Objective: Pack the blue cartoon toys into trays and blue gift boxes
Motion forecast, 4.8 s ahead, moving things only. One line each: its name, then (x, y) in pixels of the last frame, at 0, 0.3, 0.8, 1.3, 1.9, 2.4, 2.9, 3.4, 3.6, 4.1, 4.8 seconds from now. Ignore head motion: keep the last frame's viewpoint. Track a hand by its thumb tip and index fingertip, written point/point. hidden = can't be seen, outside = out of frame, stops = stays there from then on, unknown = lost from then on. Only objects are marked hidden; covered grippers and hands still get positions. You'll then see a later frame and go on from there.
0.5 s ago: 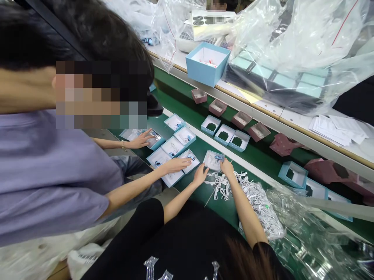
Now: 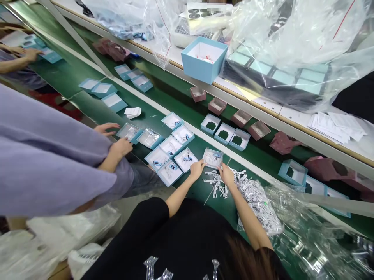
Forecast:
blue gift box with toy: (212, 159) (212, 158) (212, 158) (212, 159) (212, 158) (213, 158) (213, 157) (214, 157) (213, 156) (209, 146) (212, 122)
clear plastic tray cover: (212, 158) (212, 157) (212, 158) (213, 159) (213, 158) (213, 158) (214, 156) (214, 156) (214, 155) (210, 145) (212, 121)
clear plastic tray cover: hidden hidden hidden hidden hidden hidden hidden hidden hidden (294, 206) (216, 173)
left hand: (206, 163)/(204, 162) (205, 163)/(203, 164) (205, 162)/(202, 162) (206, 163)/(203, 164) (206, 161)/(202, 163) (205, 161)/(206, 158) (203, 159)/(209, 152) (209, 161)/(209, 154) (216, 168)/(216, 161) (215, 158)/(215, 154) (215, 180)/(211, 169)
right hand: (218, 167)/(220, 163) (218, 166)/(221, 163) (217, 165)/(220, 164) (218, 168)/(220, 163) (214, 164)/(217, 159) (216, 165)/(223, 157) (218, 161)/(220, 154) (217, 163)/(219, 156) (224, 181)/(223, 174) (291, 210)/(295, 210) (234, 179)/(234, 172)

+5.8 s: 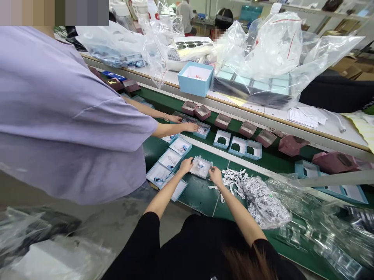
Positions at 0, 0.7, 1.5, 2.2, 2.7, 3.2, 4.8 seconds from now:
clear plastic tray cover: (200, 166) (203, 164) (203, 162) (204, 160) (205, 159) (205, 166) (206, 164)
left hand: (191, 163)/(193, 159) (198, 177)/(197, 166) (195, 172)/(194, 165) (203, 173)/(202, 158) (201, 167)/(202, 160) (203, 170)/(198, 159) (198, 161)/(198, 159)
right hand: (211, 170)/(210, 169) (212, 162)/(212, 160) (211, 170)/(211, 170) (211, 161)/(211, 165) (211, 153)/(214, 159) (212, 163)/(212, 158) unknown

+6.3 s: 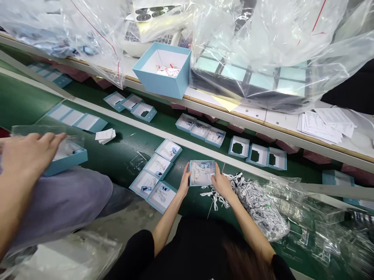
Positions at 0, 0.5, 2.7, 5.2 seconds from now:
blue gift box with toy: (202, 173) (198, 173) (170, 198) (170, 198)
clear plastic tray cover: (202, 173) (200, 174) (205, 134) (205, 134)
left hand: (191, 170)/(190, 164) (189, 171)/(188, 164) (201, 149)/(199, 144) (133, 163)/(140, 166)
right hand: (213, 176)/(216, 164) (209, 178)/(213, 165) (238, 201)/(235, 197) unknown

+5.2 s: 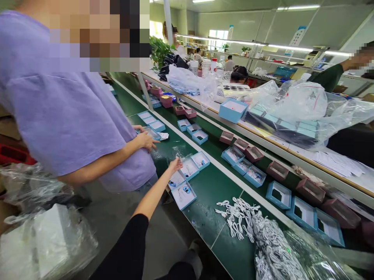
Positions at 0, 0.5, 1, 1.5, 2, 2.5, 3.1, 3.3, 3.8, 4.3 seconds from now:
blue gift box with toy: (184, 195) (183, 195) (194, 198) (212, 199) (212, 203) (210, 201) (211, 202) (213, 202) (213, 200) (214, 196)
clear plastic tray cover: hidden hidden (220, 202) (223, 206) (214, 200) (226, 194) (212, 200) (213, 200) (214, 199) (214, 196)
left hand: (180, 156)/(181, 160) (193, 186)/(189, 183) (209, 210)/(209, 204) (204, 194)/(206, 187) (203, 200)/(205, 197) (200, 200)/(202, 200) (204, 211)/(205, 199) (206, 209)/(207, 199) (207, 205)/(204, 205) (204, 202)/(202, 188)

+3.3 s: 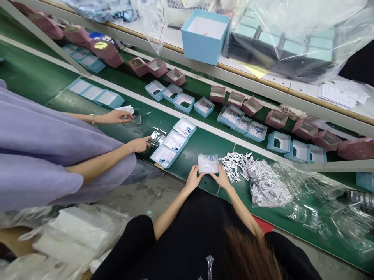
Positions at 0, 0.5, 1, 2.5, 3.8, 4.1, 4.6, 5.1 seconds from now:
blue gift box with toy: (208, 164) (208, 162) (208, 161) (207, 160) (280, 129) stops
clear plastic tray cover: (208, 163) (208, 162) (208, 160) (207, 159) (281, 127) stops
clear plastic tray cover: hidden hidden hidden hidden hidden hidden (298, 180) (304, 171)
left hand: (203, 173)/(202, 165) (203, 169)/(201, 169) (199, 169)/(193, 157) (201, 159)/(195, 155) (227, 160)/(224, 159) (220, 164)/(217, 164) unknown
right hand: (211, 172)/(216, 162) (211, 170)/(216, 165) (216, 169)/(219, 159) (216, 164)/(218, 160) (279, 137)/(275, 138) (282, 152)/(280, 151) (287, 180)/(287, 178) (298, 176)/(295, 170)

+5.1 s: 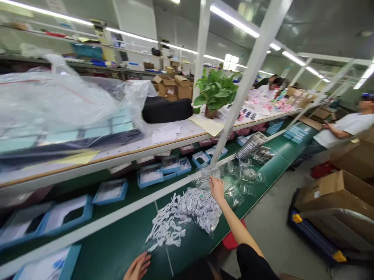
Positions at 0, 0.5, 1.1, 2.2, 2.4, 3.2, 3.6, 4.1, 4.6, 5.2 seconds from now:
blue gift box with toy: (44, 267) (44, 267) outside (109, 273) (107, 277) (112, 268) (116, 262) (116, 262) (117, 265) (120, 265)
clear plastic tray cover: (209, 176) (198, 187) (112, 257) (128, 271) (119, 268) (120, 260) (123, 254) (123, 256) (123, 258) (125, 259)
right hand: (210, 182)/(207, 180) (198, 191)/(199, 186) (123, 275)/(122, 270) (143, 276)/(139, 277) (141, 271)/(135, 274) (138, 256)/(134, 242) (139, 255)/(139, 236) (135, 256)/(138, 238) (137, 259)/(138, 239) (138, 250)/(130, 243)

